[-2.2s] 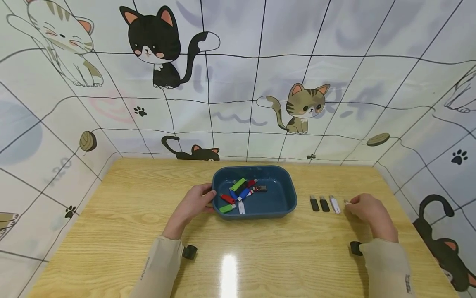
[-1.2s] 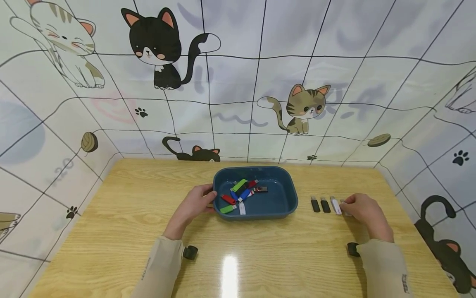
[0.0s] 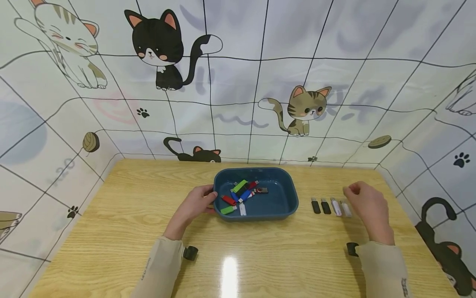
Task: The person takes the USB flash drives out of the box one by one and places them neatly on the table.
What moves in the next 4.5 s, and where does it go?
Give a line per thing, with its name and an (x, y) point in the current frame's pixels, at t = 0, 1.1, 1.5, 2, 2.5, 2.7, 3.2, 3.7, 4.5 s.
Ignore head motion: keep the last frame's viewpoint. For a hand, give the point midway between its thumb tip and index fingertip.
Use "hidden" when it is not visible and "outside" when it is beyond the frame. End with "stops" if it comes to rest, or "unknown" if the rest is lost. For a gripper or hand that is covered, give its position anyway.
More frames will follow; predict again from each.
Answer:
right hand: (351, 190) (282, 187) (270, 187) (263, 188) stops

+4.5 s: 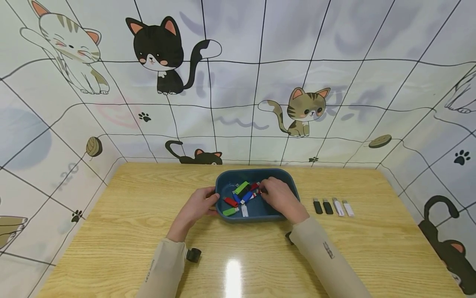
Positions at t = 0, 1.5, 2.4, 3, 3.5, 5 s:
dark red and grey USB flash drive: (262, 189) (304, 183) (341, 181) (356, 189) (360, 196) (356, 209)
right hand: (264, 192) (305, 185) (344, 184) (360, 191) (365, 198) (363, 206)

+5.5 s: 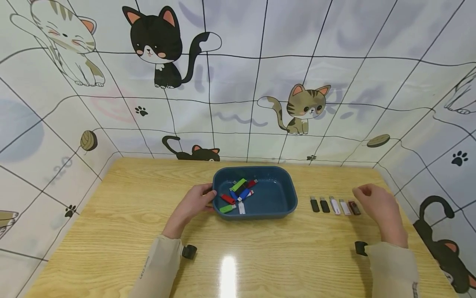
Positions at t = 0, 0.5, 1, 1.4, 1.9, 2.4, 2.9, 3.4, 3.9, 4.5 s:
blue USB flash drive: (245, 194) (245, 194) (245, 194) (245, 194) (244, 196) (244, 197) (245, 196) (261, 192) (295, 193) (321, 208)
right hand: (361, 190) (336, 182) (281, 186) (253, 194) (246, 198) (244, 198) (246, 199) (261, 195) (296, 195) (324, 213)

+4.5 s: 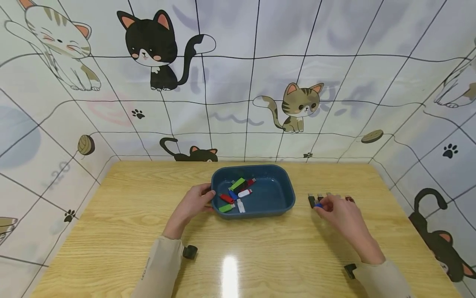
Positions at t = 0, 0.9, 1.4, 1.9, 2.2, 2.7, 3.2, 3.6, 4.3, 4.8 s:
blue USB flash drive: (318, 204) (320, 220) stops
white USB flash drive: (241, 206) (241, 206) (241, 206) (241, 206) (241, 206) (241, 206) (239, 203) (240, 201) (251, 196) (262, 199)
right hand: (321, 209) (319, 221) (320, 220) (297, 198) (277, 194) (246, 202) (242, 208) (246, 207) (253, 195) (263, 197)

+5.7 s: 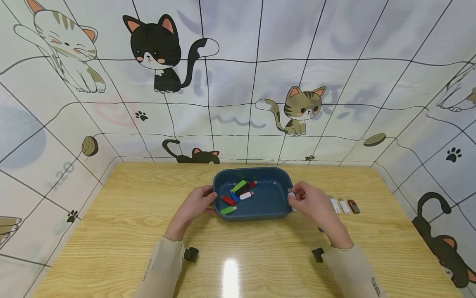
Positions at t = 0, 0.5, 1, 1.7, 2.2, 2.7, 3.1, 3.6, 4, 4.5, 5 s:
white USB flash drive: (292, 199) (307, 199) (326, 208) (333, 225) stops
right hand: (294, 197) (308, 197) (327, 204) (333, 219) (332, 221) unknown

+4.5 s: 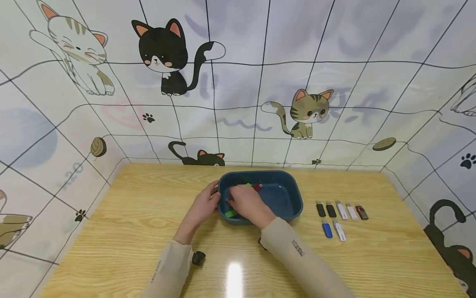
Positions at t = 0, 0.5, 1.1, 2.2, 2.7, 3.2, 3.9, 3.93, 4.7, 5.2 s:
red USB flash drive: (230, 202) (229, 200) (232, 200) (249, 197) (261, 195) (275, 196) (300, 196) (301, 197) (322, 200) (335, 206)
right hand: (232, 202) (233, 202) (235, 202) (248, 199) (261, 197) (275, 197) (301, 199) (303, 199) (323, 203) (335, 208)

